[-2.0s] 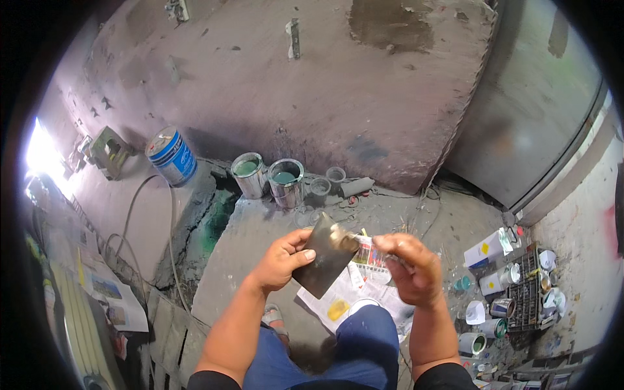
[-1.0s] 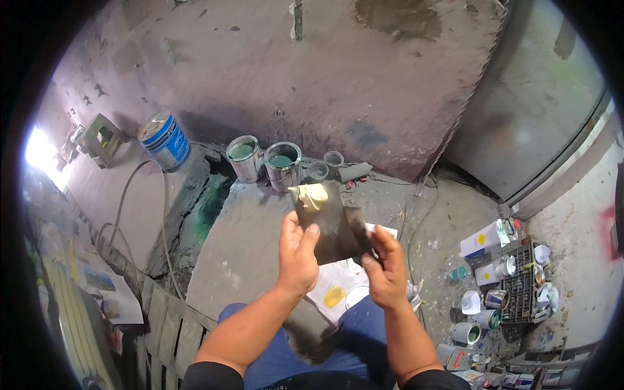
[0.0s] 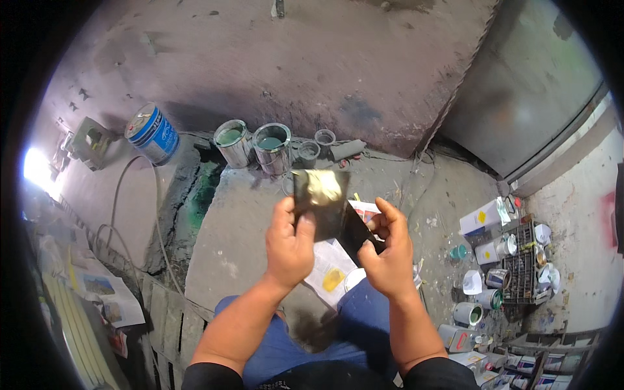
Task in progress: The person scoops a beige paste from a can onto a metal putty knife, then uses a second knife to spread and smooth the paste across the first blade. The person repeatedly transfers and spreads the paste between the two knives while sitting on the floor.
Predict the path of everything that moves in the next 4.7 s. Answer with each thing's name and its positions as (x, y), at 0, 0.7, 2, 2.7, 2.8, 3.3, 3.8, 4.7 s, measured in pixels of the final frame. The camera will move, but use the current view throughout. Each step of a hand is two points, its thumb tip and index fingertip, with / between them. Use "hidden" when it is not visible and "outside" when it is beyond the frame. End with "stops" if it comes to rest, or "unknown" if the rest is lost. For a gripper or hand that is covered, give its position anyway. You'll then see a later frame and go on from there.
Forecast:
dark metal putty blade: (320, 205) (323, 210) (310, 204) (317, 207) (320, 209) (313, 196) (338, 205) (319, 237)
metal putty blade with smeared edge: (358, 237) (362, 235) (339, 234) (344, 245) (351, 237) (367, 232) (361, 221) (355, 213)
left hand: (307, 214)/(304, 197) (314, 221)/(310, 200) (302, 206)/(302, 187) (307, 209)/(306, 189) (310, 212)/(309, 190) (303, 209)/(300, 182) (319, 232)/(329, 205) (304, 236)/(318, 209)
right hand: (368, 238)/(380, 201) (361, 240)/(376, 205) (352, 241)/(353, 213) (352, 241)/(357, 210) (358, 230)/(363, 204) (379, 239)/(390, 208) (369, 223)/(378, 182) (377, 239)/(362, 228)

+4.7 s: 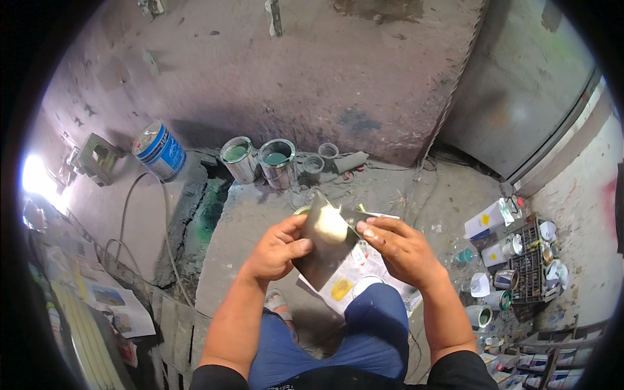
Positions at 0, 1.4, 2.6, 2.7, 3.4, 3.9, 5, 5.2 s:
dark metal putty blade: (325, 244) (309, 208) (325, 231) (322, 241) (319, 241) (294, 241) (304, 208) (307, 211)
metal putty blade with smeared edge: (358, 220) (341, 259) (390, 212) (365, 234) (358, 224) (337, 232) (346, 235) (378, 231)
left hand: (310, 244)/(323, 218) (300, 213)/(289, 191) (312, 234)/(320, 218) (310, 237)/(320, 221) (307, 237)/(319, 220) (292, 234)/(312, 239) (301, 220)/(291, 206) (301, 216)/(299, 203)
right hand: (380, 244)/(365, 234) (344, 252)/(341, 234) (401, 227)/(415, 193) (382, 248)/(377, 225) (381, 245)/(360, 232) (350, 226)/(353, 187) (359, 247)/(351, 228) (390, 229)/(404, 200)

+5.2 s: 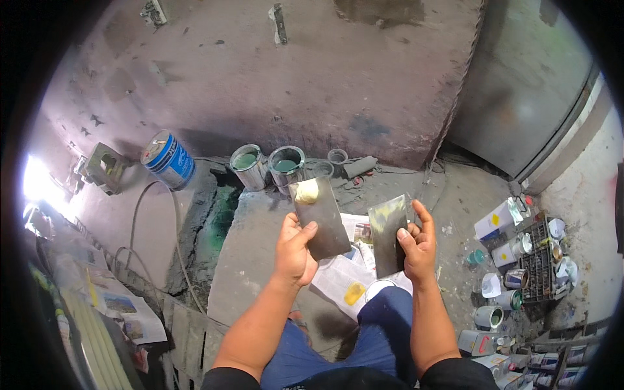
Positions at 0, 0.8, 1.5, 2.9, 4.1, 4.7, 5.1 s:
dark metal putty blade: (320, 217) (332, 218) (339, 251) (352, 242) (269, 248) (256, 246) (246, 245)
metal putty blade with smeared edge: (389, 235) (369, 244) (379, 239) (380, 260) (281, 222) (263, 220) (249, 219)
round metal can lid: (380, 290) (380, 290) (380, 290) (380, 290) (380, 290) (380, 288) (352, 224)
left hand: (313, 223)/(311, 210) (330, 241)/(330, 213) (328, 249)/(339, 230) (344, 245)/(348, 225) (259, 253)/(258, 234) (247, 251)/(245, 233) (237, 250)/(238, 233)
right hand: (401, 233)/(414, 203) (378, 244)/(387, 208) (391, 250)/(388, 232) (381, 257)/(382, 217) (406, 289)/(409, 282) (402, 291)/(406, 277) (381, 240)/(375, 225)

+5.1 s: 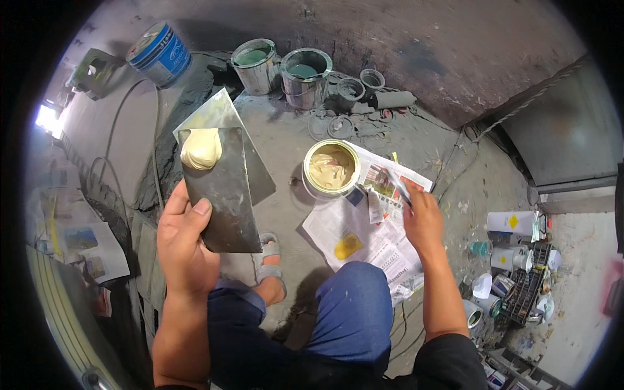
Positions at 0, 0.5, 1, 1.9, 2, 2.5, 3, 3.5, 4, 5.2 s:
dark metal putty blade: (220, 191) (196, 208) (197, 210) (260, 193) (286, 183) (333, 181) (343, 177) (344, 181) (349, 185) (346, 188)
metal putty blade with smeared edge: (232, 144) (205, 160) (209, 164) (251, 133) (280, 126) (334, 129) (346, 126) (348, 127) (355, 132) (354, 135)
round metal can lid: (398, 187) (319, 167) (331, 171) stops
white hardener tube: (374, 207) (374, 207) (375, 206) (397, 207) (393, 207) (364, 216) (357, 221) (354, 220) (358, 220) (363, 227)
left hand: (202, 202)/(210, 166) (181, 223)/(189, 186) (182, 221)/(185, 187) (247, 205)/(244, 177) (272, 194)/(269, 169) (315, 186)/(315, 161) (324, 184)/(326, 158) (326, 189)/(328, 163) (331, 190)/(331, 165) (334, 193)/(334, 171)
right hand: (409, 205)/(409, 184) (330, 202)/(321, 189) (385, 194)/(389, 183) (402, 195)/(418, 180) (394, 201)/(413, 172) (363, 209)/(383, 173) (351, 206)/(383, 167) (350, 204)/(380, 163) (358, 205)/(384, 166) (366, 210)/(390, 173)

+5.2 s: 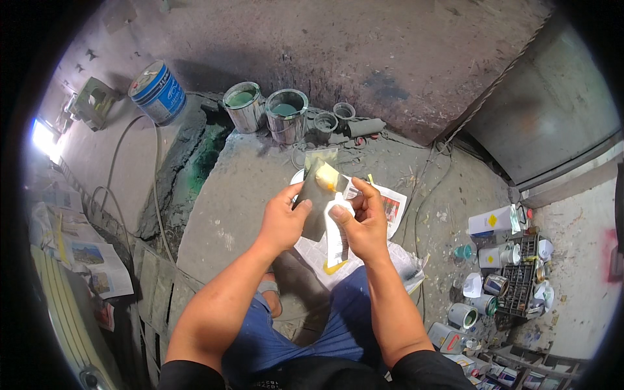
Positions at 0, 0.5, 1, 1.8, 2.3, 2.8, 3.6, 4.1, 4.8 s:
dark metal putty blade: (319, 199) (271, 186) (238, 195) (282, 195) (298, 193) (273, 163) hidden hidden hidden
metal putty blade with smeared edge: (321, 157) (264, 143) (227, 152) (287, 140) (350, 179) (362, 240) hidden hidden hidden
white hardener tube: (337, 231) (356, 204) (321, 196) hidden hidden hidden hidden hidden hidden
left hand: (309, 203)/(308, 187) (261, 189)/(263, 171) (229, 201)/(229, 183) (268, 200)/(275, 179) (285, 200)/(287, 181) (261, 185)/(256, 150) unknown
right hand: (332, 211)/(350, 182) (352, 191)/(362, 178) (336, 186)/(343, 177) (372, 227)/(377, 210) (365, 178)/(376, 155) (382, 241)/(392, 192) unknown

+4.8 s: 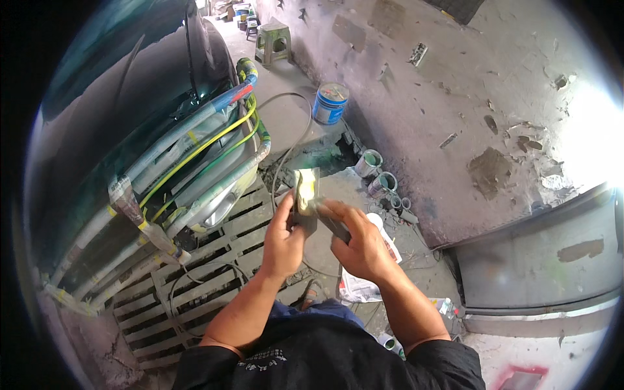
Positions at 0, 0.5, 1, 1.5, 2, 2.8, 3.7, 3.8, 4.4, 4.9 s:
dark metal putty blade: (306, 201) (340, 246) (313, 211) (276, 243) (263, 277) (240, 250) hidden hidden (264, 274) (249, 232)
metal putty blade with smeared edge: (333, 223) (376, 217) (347, 246) (321, 225) (295, 252) (272, 244) (298, 256) (314, 244) (302, 239) (282, 227)
left hand: (303, 228)/(301, 191) (316, 263)/(337, 224) (310, 242)/(305, 198) (267, 259)/(279, 230) (233, 276)/(270, 254) (216, 253)/(241, 228) (265, 270)/(271, 232) (275, 264)/(279, 233) (233, 270)/(274, 252) (241, 251)/(244, 222)
right hand: (343, 238)/(332, 203) (394, 235)/(375, 210) (362, 249)/(353, 210) (340, 230)/(338, 170) (316, 273)/(287, 235) (306, 271)/(282, 243) (306, 248)/(301, 203) (324, 237)/(323, 185) (320, 253)/(295, 225) (293, 242)/(279, 206)

